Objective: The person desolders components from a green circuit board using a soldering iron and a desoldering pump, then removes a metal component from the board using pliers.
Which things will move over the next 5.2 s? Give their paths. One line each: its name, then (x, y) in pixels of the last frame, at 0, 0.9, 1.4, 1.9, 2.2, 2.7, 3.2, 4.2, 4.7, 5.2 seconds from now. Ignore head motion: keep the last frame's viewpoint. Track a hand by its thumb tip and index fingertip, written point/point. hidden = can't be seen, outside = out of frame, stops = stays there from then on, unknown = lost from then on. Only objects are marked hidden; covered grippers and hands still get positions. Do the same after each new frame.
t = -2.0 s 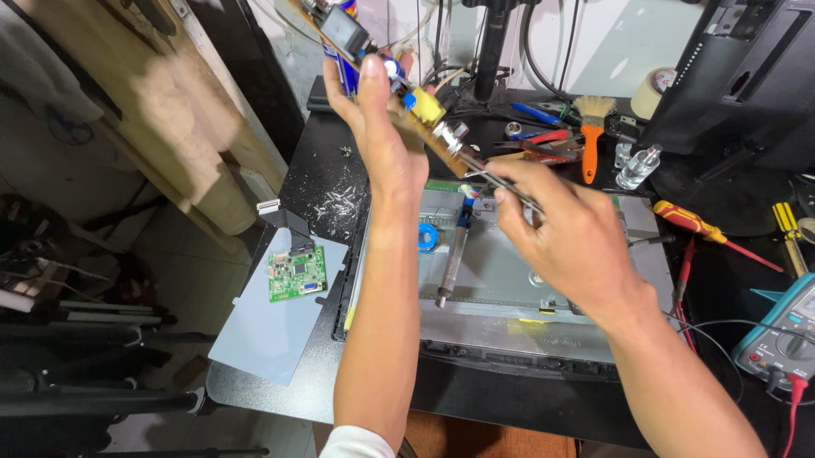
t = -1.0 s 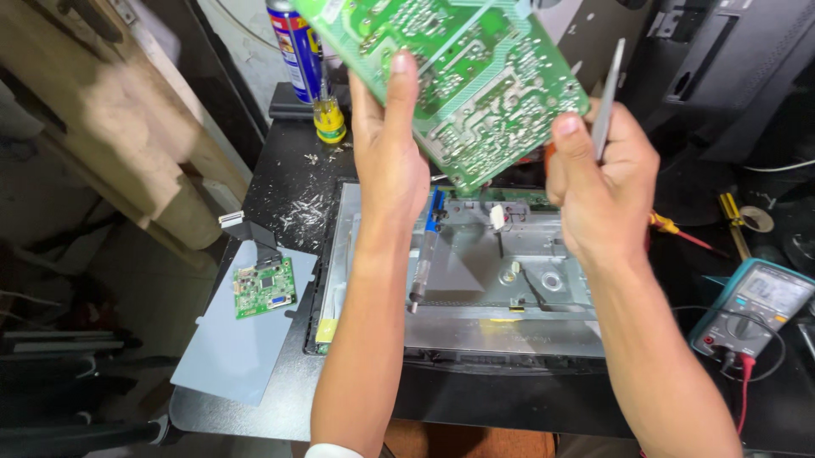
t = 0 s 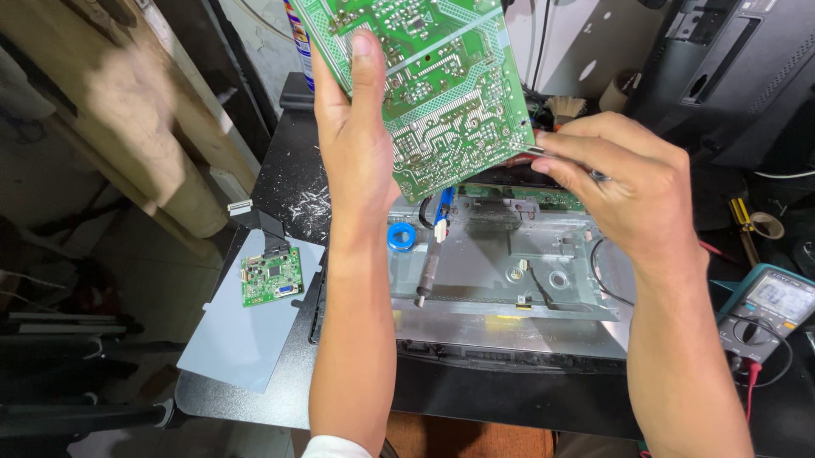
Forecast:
large green circuit board: (427, 76) (421, 82) (424, 86) (524, 131) (537, 207) (527, 235) (517, 249) stops
metal tweezers: (560, 160) (518, 163) (565, 166) (594, 198) (622, 215) (623, 217) (623, 217) (623, 217) hidden hidden
blue-handled soldering iron: hidden hidden hidden hidden hidden hidden hidden outside outside (624, 183)
left hand: (357, 48)/(356, 7) (360, 45)/(362, 10) (357, 51)/(363, 15) (460, 84)/(466, 48) (494, 172)/(497, 165) (494, 203)/(475, 200) (743, 232)/(712, 179) outside (591, 160)/(583, 153) (407, 198)/(414, 191)
right hand: (538, 164)/(553, 139) (525, 178)/(533, 154) (538, 182)/(544, 155) (609, 204)/(602, 189) (624, 233)/(628, 223) (623, 238)/(636, 218) outside outside outside (660, 189)/(674, 174)

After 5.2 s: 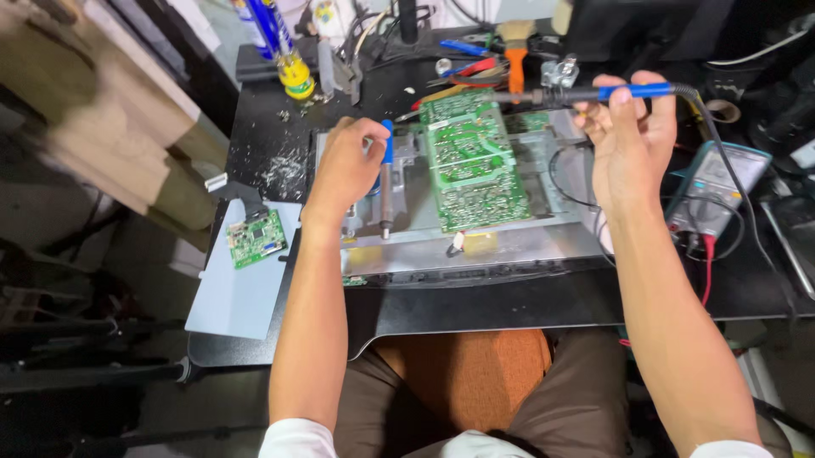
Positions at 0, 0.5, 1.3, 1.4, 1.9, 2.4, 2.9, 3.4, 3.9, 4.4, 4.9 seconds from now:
blue-handled soldering iron: (588, 94) (595, 132) (603, 142) (603, 146) (601, 152) (597, 154) (594, 155) stops
blue solder wire spool: (373, 186) (362, 163) (350, 152) (377, 157) (442, 167) (452, 184) stops
left hand: (379, 143)/(385, 135) (373, 186)/(375, 154) (365, 152)/(373, 135) (401, 154)/(400, 149) (464, 193)/(470, 188) (471, 197)/(475, 182) stops
right hand: (623, 94)/(638, 77) (630, 111)/(638, 89) (636, 124)/(650, 99) (638, 127)/(654, 101) (628, 135)/(650, 109) (625, 137)/(645, 107) stops

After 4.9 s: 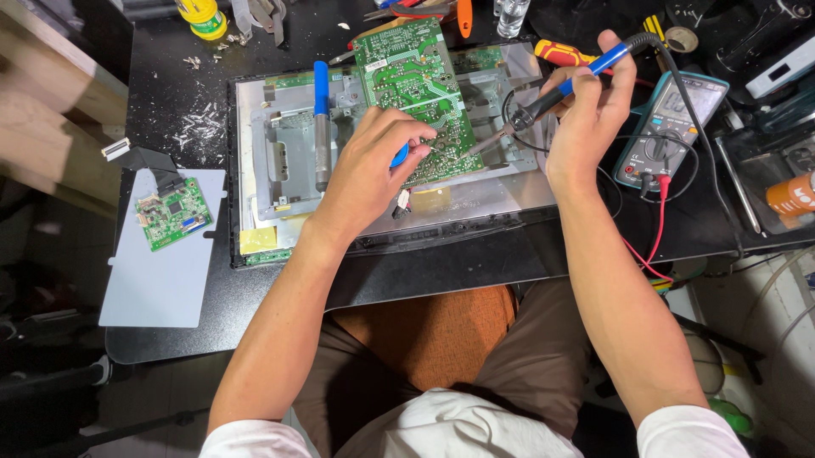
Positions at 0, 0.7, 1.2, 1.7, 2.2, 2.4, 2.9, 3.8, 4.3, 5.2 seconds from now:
blue solder wire spool: (400, 155) (396, 155) (396, 156) (393, 154) (392, 154) (395, 154) (397, 157) (278, 119) (282, 125) (290, 141)
blue and silver desoldering pump: (321, 125) (321, 125) (321, 125) (321, 125) (321, 125) (321, 125) (321, 125) (321, 125) (323, 119) (375, 56)
left hand: (430, 154)/(429, 135) (428, 155)/(427, 134) (428, 157)/(427, 137) (425, 153)/(424, 134) (425, 152)/(424, 134) (427, 156)/(426, 137) (428, 156)/(427, 139) (288, 132)/(277, 98) (345, 118)/(328, 100) (353, 26)/outside

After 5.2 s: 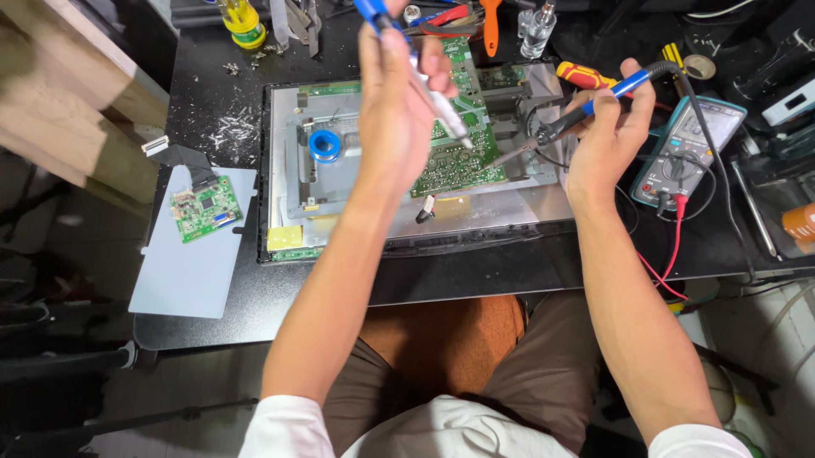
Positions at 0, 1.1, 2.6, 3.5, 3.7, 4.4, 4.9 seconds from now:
blue-handled soldering iron: (576, 114) (575, 113) (573, 118) (585, 115) (594, 113) (606, 104) (594, 109)
blue and silver desoldering pump: (411, 66) (399, 89) (414, 96) (446, 101) (417, 91) (183, 82) (138, 92)
left hand: (389, 38)/(403, 1) (383, 78)/(391, 52) (408, 85)/(413, 64) (459, 99)/(463, 91) (415, 83)/(427, 59) (104, 68)/(191, 66) (139, 73)/(159, 75)
right hand: (607, 91)/(630, 61) (607, 91)/(629, 62) (608, 94)/(631, 66) (622, 92)/(648, 63) (634, 93)/(664, 67) (636, 92)/(663, 70) (648, 91)/(620, 97)

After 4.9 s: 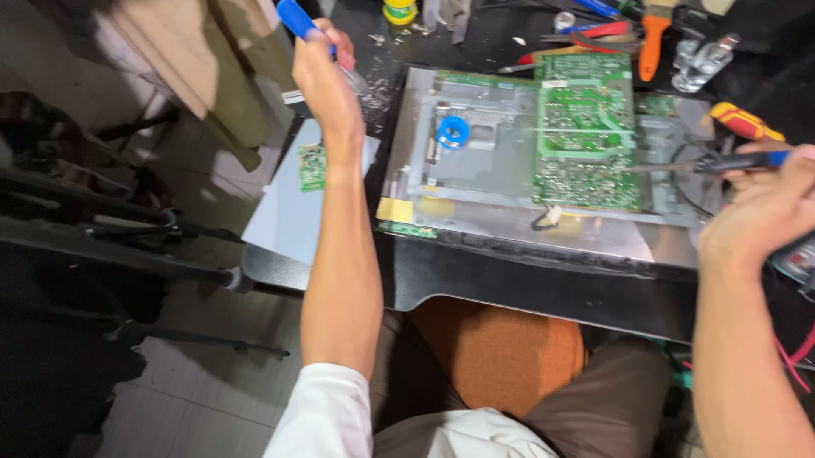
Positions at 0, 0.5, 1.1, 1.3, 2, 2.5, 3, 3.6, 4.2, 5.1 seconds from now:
large green circuit board: (585, 130) (585, 130) (575, 129) (578, 129) (585, 129) (594, 130) (608, 129) (655, 128) stops
blue-handled soldering iron: (732, 162) (734, 178) (727, 184) (723, 185) (715, 182) (709, 182) (710, 181) (711, 179) (709, 177) (700, 173)
blue and silver desoldering pump: (325, 48) (482, 123) (496, 143) (496, 146) (512, 150) (512, 155) (510, 157) (505, 152) (519, 89) (555, 99)
left hand: (322, 34)/(336, 39) (515, 100)/(497, 96) (541, 159)/(510, 141) (538, 161)/(511, 142) (553, 168)/(516, 155) (552, 170)/(518, 163) (554, 168)/(517, 160) (550, 153)/(513, 156) (531, 52)/(539, 59) (547, 77)/(566, 69)
right hand: (806, 155)/(767, 155) (782, 167)/outside (773, 174)/(812, 160) (767, 174)/(808, 158) (763, 169)/(800, 151) (756, 168)/(788, 147) (753, 167)/(785, 148) (760, 165)/(791, 147) (757, 162)/(794, 139) (754, 158)/(794, 134)

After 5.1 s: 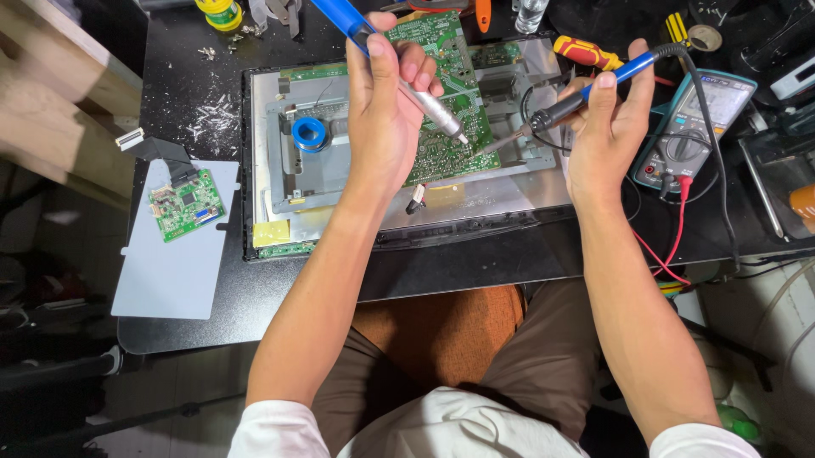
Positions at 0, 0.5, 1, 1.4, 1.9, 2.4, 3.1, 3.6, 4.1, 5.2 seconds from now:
blue-handled soldering iron: (569, 103) (567, 102) (567, 101) (569, 99) (570, 98) (568, 99) (566, 101) (565, 101) (602, 88) (596, 88)
blue and silver desoldering pump: (392, 66) (390, 68) (393, 74) (392, 72) (392, 73) (393, 74) (403, 77) (428, 84) (363, 62) (147, 63)
right hand: (608, 78)/(640, 43) (605, 76)/(630, 48) (608, 76)/(636, 45) (608, 76)/(637, 45) (611, 74)/(640, 46) (606, 74)/(636, 45) (603, 75)/(632, 45) (603, 74)/(632, 44) (647, 71)/(684, 46) (647, 72)/(645, 65)

